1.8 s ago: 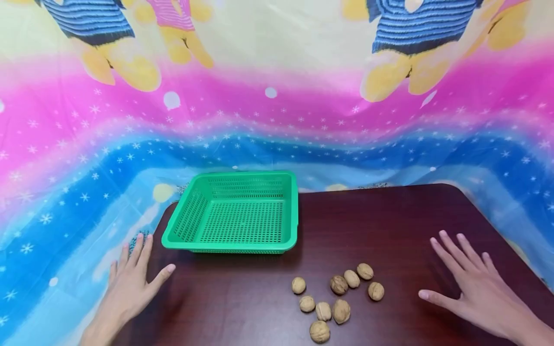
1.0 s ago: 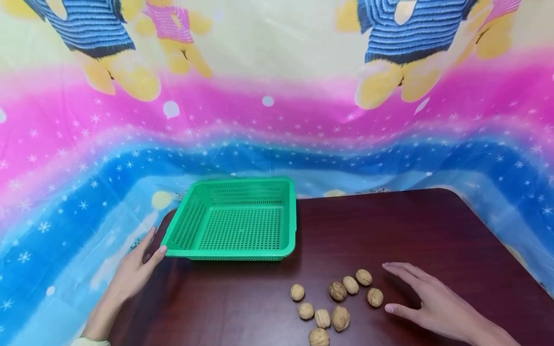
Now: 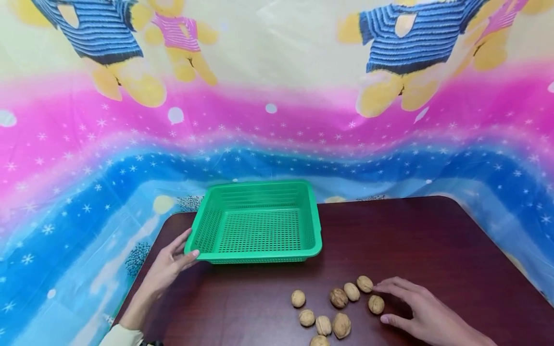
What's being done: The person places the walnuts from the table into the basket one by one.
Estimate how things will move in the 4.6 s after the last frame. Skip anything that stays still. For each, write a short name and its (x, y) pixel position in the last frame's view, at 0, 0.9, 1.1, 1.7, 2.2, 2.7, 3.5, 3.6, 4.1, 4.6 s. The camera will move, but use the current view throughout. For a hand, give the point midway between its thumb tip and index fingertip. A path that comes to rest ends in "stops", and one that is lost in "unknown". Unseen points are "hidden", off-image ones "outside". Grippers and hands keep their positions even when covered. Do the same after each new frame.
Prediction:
green plastic basket: (257, 222) (283, 219) (288, 220) (296, 220) stops
small round walnut: (376, 305) (376, 304) (375, 304) (373, 280) (353, 247) (329, 228) (308, 227) (307, 229) (306, 239) (306, 239)
left hand: (196, 240) (225, 237) (229, 237) (238, 236) stops
right hand: (379, 305) (376, 307) (376, 306) (375, 282) (354, 248) (329, 229) (309, 229) (308, 230) (317, 218) (357, 231)

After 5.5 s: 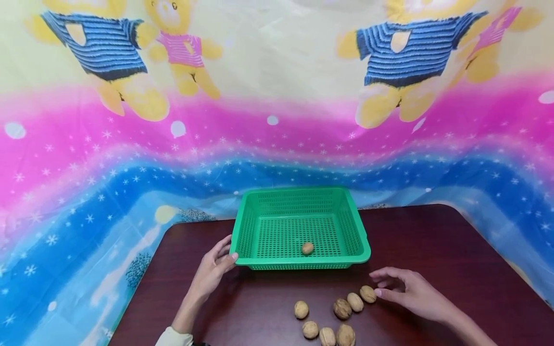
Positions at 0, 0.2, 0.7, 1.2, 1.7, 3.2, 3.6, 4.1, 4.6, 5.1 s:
tan oval walnut: (368, 294) (368, 294) (368, 296) (370, 291) (377, 267) (298, 238) (291, 241) (296, 251) stops
right hand: (376, 284) (373, 289) (370, 297) (372, 292) (380, 267) (298, 238) (292, 243) (295, 237) (314, 234) (347, 253)

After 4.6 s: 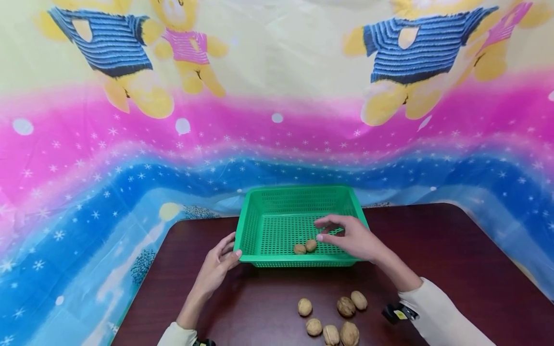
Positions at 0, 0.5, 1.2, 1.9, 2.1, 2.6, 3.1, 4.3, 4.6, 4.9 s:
pale oval walnut: (359, 300) (359, 300) (359, 300) (360, 299) (360, 300) (360, 295) (353, 278) (298, 235) (293, 234) (290, 233)
right hand: (319, 232) (352, 252) (368, 287) (362, 300) (361, 302) (362, 295) (355, 279) (297, 238) (290, 236) (288, 237)

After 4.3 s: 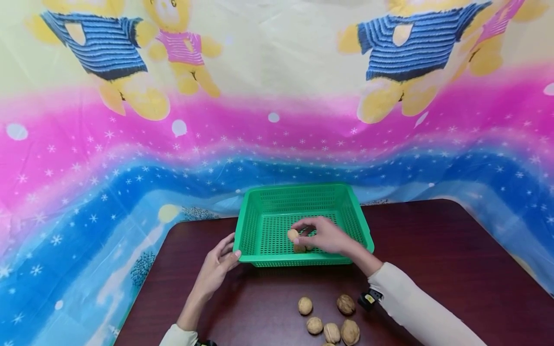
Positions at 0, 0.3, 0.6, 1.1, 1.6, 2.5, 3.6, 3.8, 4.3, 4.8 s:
pale oval walnut: (293, 235) (288, 234) (285, 233) (273, 253) stops
dark brown walnut: (346, 305) (346, 305) (346, 305) (346, 305) (346, 305) (346, 305) (345, 307) (346, 308) (347, 305) (337, 290)
right hand: (295, 237) (289, 236) (287, 236) (289, 236) (295, 230) (332, 249) (348, 305) (347, 308) (347, 305) (339, 291)

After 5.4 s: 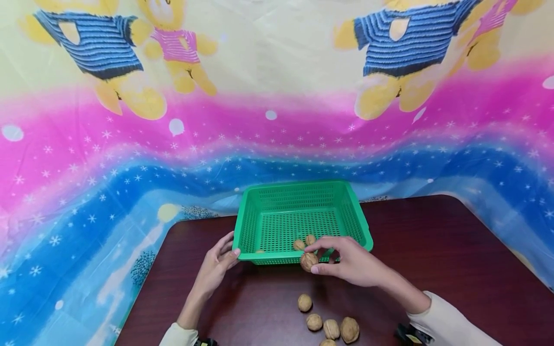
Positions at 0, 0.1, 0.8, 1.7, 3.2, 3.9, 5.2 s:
dark brown walnut: (309, 261) (306, 257) (292, 234) (286, 231) (277, 250) stops
right hand: (310, 263) (307, 257) (293, 235) (287, 232) (316, 243) (355, 294) (351, 327)

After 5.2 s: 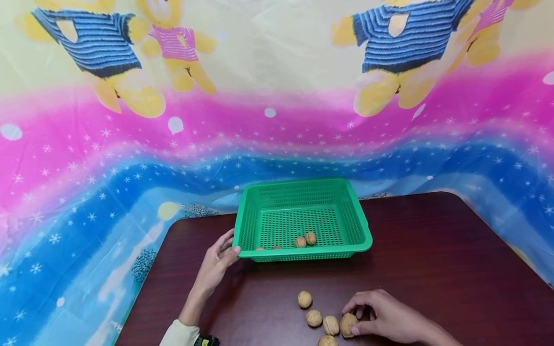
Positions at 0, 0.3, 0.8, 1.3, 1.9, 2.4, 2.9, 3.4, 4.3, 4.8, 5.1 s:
large tan walnut: (349, 325) (344, 304) (321, 264) (303, 238) (291, 228) (287, 231) (289, 245) stops
right hand: (350, 323) (348, 303) (324, 265) (307, 238) (293, 228) (288, 232) (291, 227) (296, 230) (323, 272) (335, 300) (335, 313)

